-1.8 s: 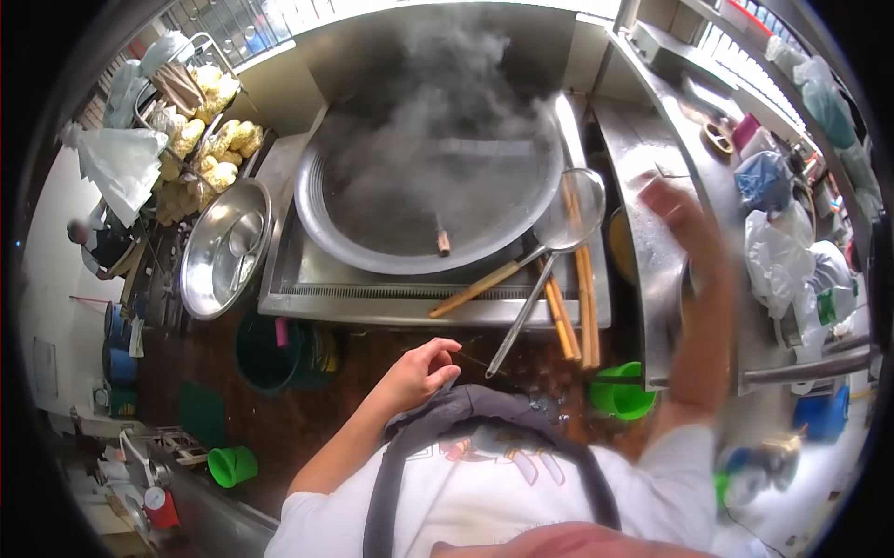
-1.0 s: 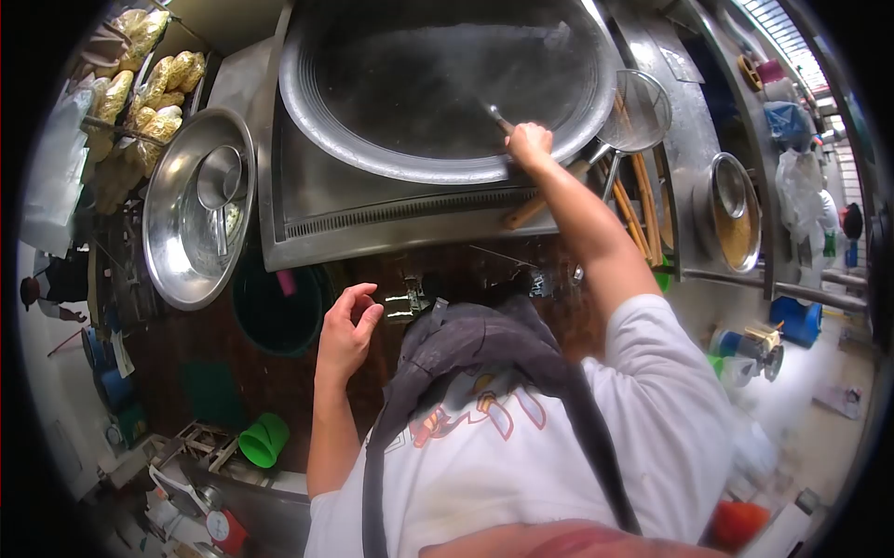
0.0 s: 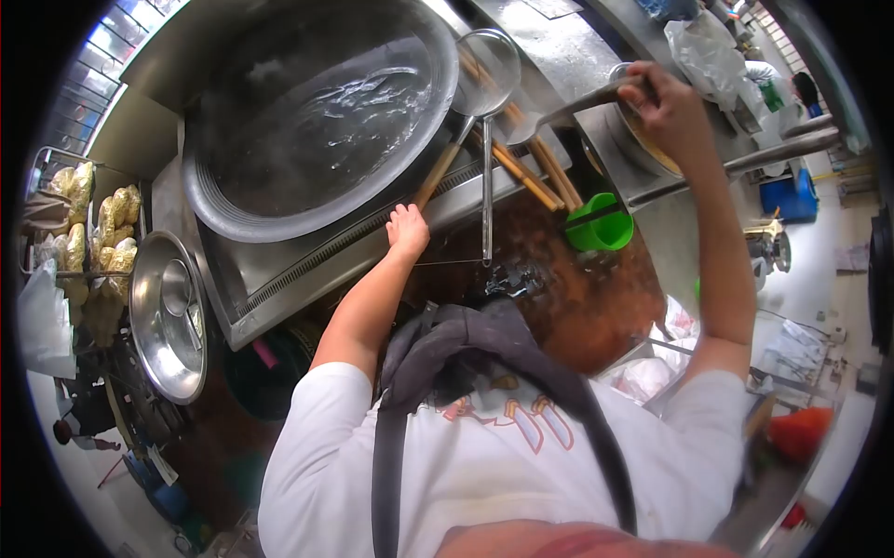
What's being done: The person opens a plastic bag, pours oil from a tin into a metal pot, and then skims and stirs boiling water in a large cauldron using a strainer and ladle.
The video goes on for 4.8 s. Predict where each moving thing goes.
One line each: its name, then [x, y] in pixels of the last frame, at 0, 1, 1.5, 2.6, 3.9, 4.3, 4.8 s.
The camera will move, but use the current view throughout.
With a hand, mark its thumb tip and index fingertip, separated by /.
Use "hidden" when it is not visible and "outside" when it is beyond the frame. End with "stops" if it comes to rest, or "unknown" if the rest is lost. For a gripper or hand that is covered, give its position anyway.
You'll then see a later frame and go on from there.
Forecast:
wooden-handled mesh strainer: [462, 133] [467, 129] [466, 133] [468, 132] [471, 141] [466, 132] [496, 125]
all-metal wire skimmer: [486, 126] [486, 126] [486, 126] [486, 126] [486, 126] [486, 126] [508, 129]
long metal ladle with wooden grip: [566, 110] [526, 154] stops
pair of shorter wooden sticks: [521, 170] [516, 164] [536, 194] [524, 539] [537, 490] hidden hidden
left hand: [421, 223]/[411, 215] [413, 225]/[412, 219] [408, 234]/[407, 225] [411, 246]/[404, 202] [399, 278]/[387, 253] [417, 242]/[400, 220] [474, 235]/[464, 228]
right hand: [624, 85]/[635, 69] [539, 194]/[545, 180] [573, 248]/[576, 239] [510, 512]/[510, 530] [580, 479]/[592, 490] [500, 293]/[520, 278] [513, 222]/[523, 224]

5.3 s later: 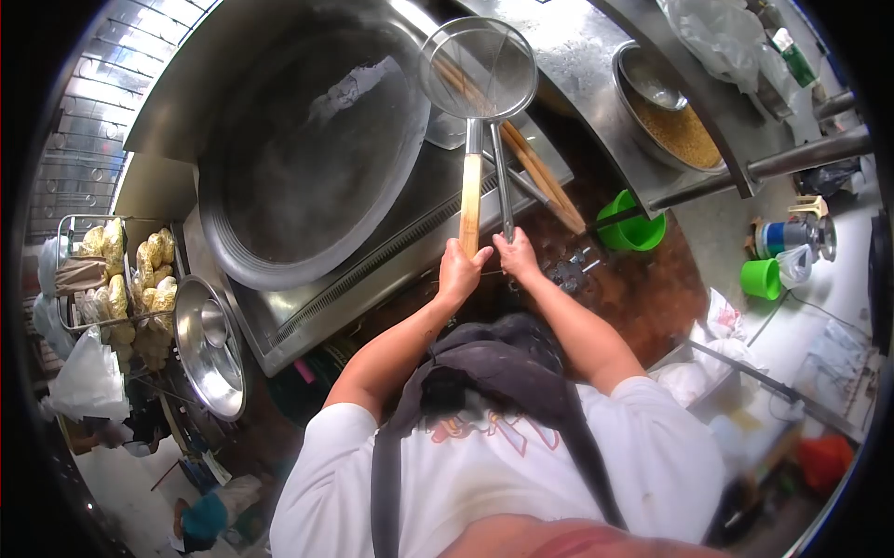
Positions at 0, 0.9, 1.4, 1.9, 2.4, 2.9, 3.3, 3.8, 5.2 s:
wooden-handled mesh strainer: [474, 134] [474, 150] [473, 148] [460, 140] [426, 131] [406, 140] [411, 71] [343, 227] [220, 243]
all-metal wire skimmer: [494, 131] [499, 151] [497, 148] [506, 144] [496, 143] [500, 144] stops
left hand: [490, 250]/[463, 252] [513, 254]/[498, 249] [508, 249]/[495, 242] [496, 253]/[486, 244] [469, 256]/[460, 247] [456, 269]/[446, 262] [436, 267]/[417, 260] [314, 400]/[313, 396] [258, 398]/[261, 395]
right hand: [497, 235]/[504, 238] [536, 216]/[558, 188] [503, 248]/[512, 251] [513, 241]/[519, 246] [502, 247]/[509, 249] [492, 265]/[510, 253] [431, 169]/[444, 164] [377, 285]/[389, 282] [299, 306]/[292, 289]

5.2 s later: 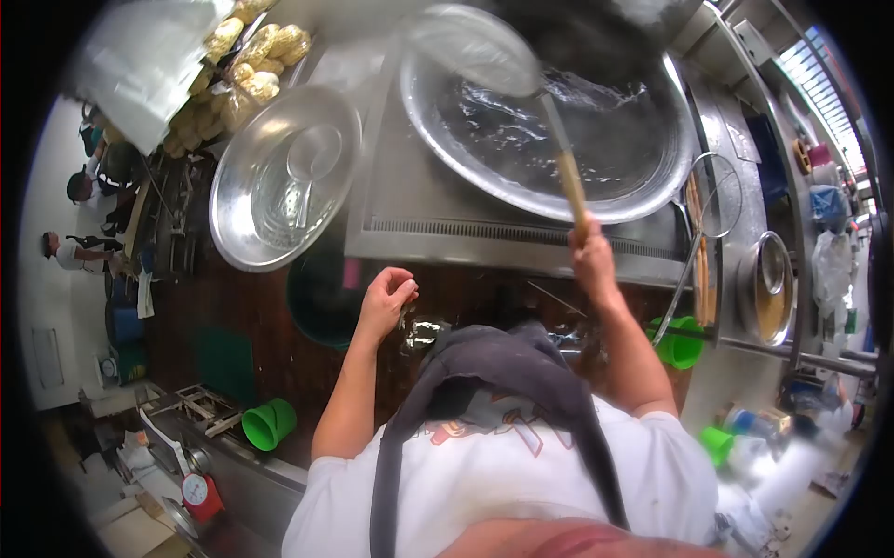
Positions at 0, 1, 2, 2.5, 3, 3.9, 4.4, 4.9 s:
wooden-handled mesh strainer: [545, 103] [566, 80] [454, 200] [459, 216] [469, 208] [644, 114] [579, 144] [526, 184]
left hand: [411, 281]/[411, 279] [431, 295]/[427, 292] [359, 363]/[357, 360] [349, 370]/[349, 365] [372, 361]/[371, 357] [443, 325]/[439, 324] [427, 325]/[423, 323] [389, 348]/[386, 345]
right hand: [578, 233]/[585, 214] [573, 133]/[576, 132] [488, 304]/[497, 297] [508, 333]/[513, 316] [507, 322]/[512, 315] [643, 165]/[645, 173] [599, 200]/[602, 203] [552, 262]/[559, 264]

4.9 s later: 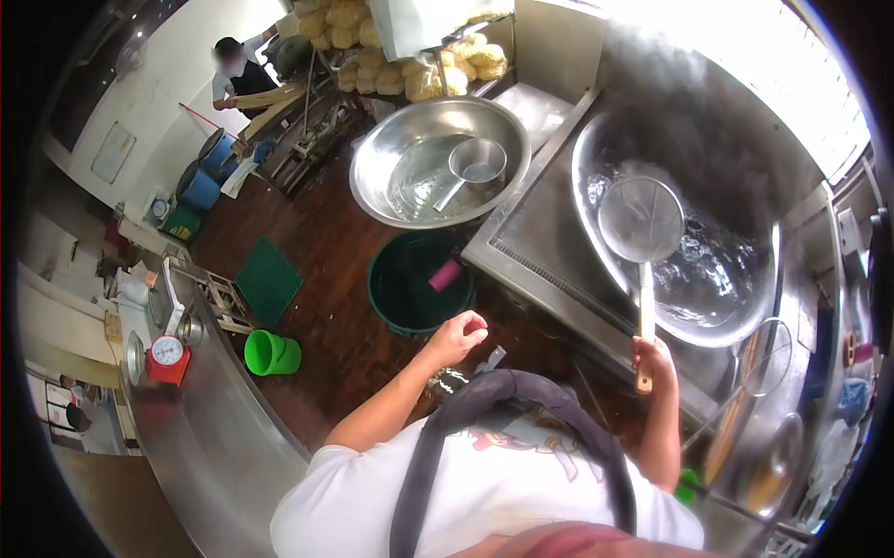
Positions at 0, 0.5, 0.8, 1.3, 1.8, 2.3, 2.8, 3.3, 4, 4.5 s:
wooden-handled mesh strainer: [645, 268] [616, 273] [584, 277] [593, 272] [599, 280] [606, 267] [761, 238] [726, 275] [650, 273] [630, 273]
left hand: [484, 332]/[482, 329] [467, 342]/[466, 339] [462, 346]/[461, 344] [428, 302]/[429, 276] [393, 256]/[435, 240] [478, 238]/[551, 260] [530, 267]/[556, 273] [539, 282]/[552, 283] [478, 298]/[459, 261] unknown
right hand: [635, 338]/[639, 342] [606, 376]/[614, 371] [597, 384]/[607, 371] [597, 383]/[607, 377] [601, 382]/[611, 377] [614, 370]/[623, 359] [737, 292]/[741, 294] [715, 324]/[714, 330] [645, 338]/[647, 340] [612, 355]/[619, 356]

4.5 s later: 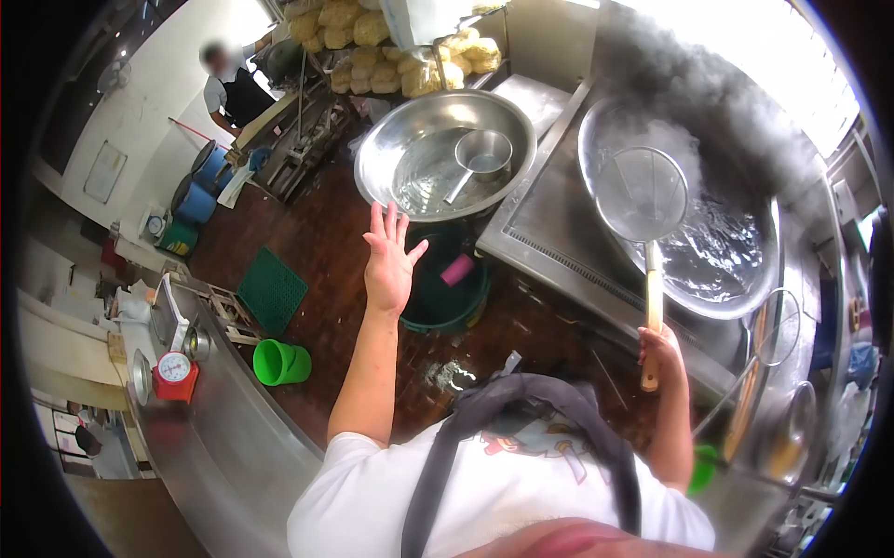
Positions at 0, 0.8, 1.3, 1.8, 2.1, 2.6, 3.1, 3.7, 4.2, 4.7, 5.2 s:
wooden-handled mesh strainer: [651, 248] [630, 225] [607, 235] [612, 236] [612, 245] [606, 248] [732, 208] [741, 194] [690, 189] [659, 215] [645, 246]
right hand: [640, 329]/[646, 330] [629, 333]/[639, 327] [627, 340]/[635, 332] [627, 343]/[634, 338] [624, 346]/[634, 337] [609, 346]/[620, 339] [703, 281]/[708, 283] [737, 233]/[736, 236] [690, 233]/[690, 238] [658, 274]/[663, 279] [632, 340]/[640, 340]

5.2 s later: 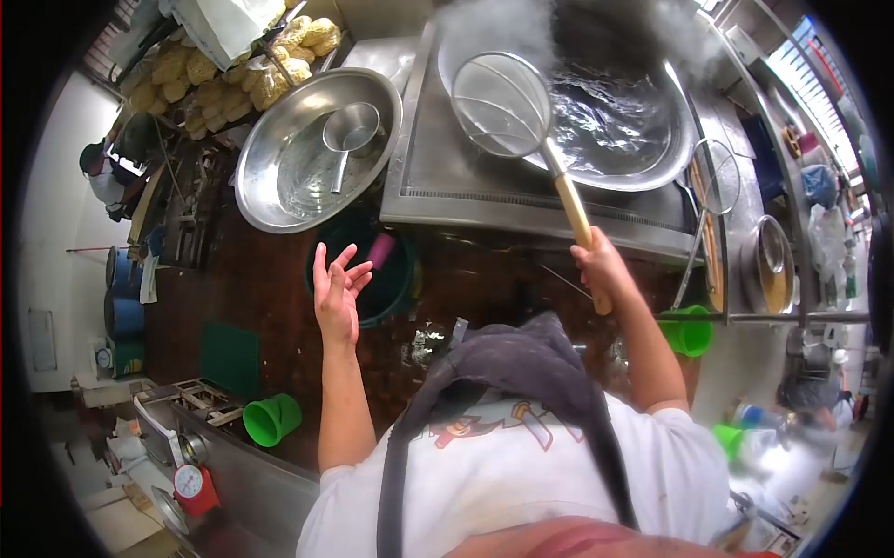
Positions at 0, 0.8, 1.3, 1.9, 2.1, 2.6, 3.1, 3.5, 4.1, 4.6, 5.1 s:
wooden-handled mesh strainer: [546, 149] [574, 121] [676, 122] [605, 155] [578, 158] [522, 171] [494, 162] [483, 133] [662, 53] [629, 80] [582, 89]
left hand: [334, 264]/[325, 245] [502, 229]/[462, 215] [529, 240]/[486, 225] [454, 290]/[421, 263] [401, 319]/[374, 292] [381, 315]/[361, 289] [399, 292]/[367, 275] [396, 315]/[361, 305] [435, 256]/[404, 248] [463, 235]/[429, 228] [470, 237]/[443, 224]
right hand: [573, 247]/[582, 243] [619, 223]/[617, 208] [682, 175]/[682, 177] [605, 213]/[608, 218] [578, 219]/[581, 222] [564, 275]/[570, 262] [571, 238]/[567, 220] [561, 208]/[558, 191] [658, 109]/[666, 106] [637, 106]/[640, 109] [605, 129]/[605, 131]

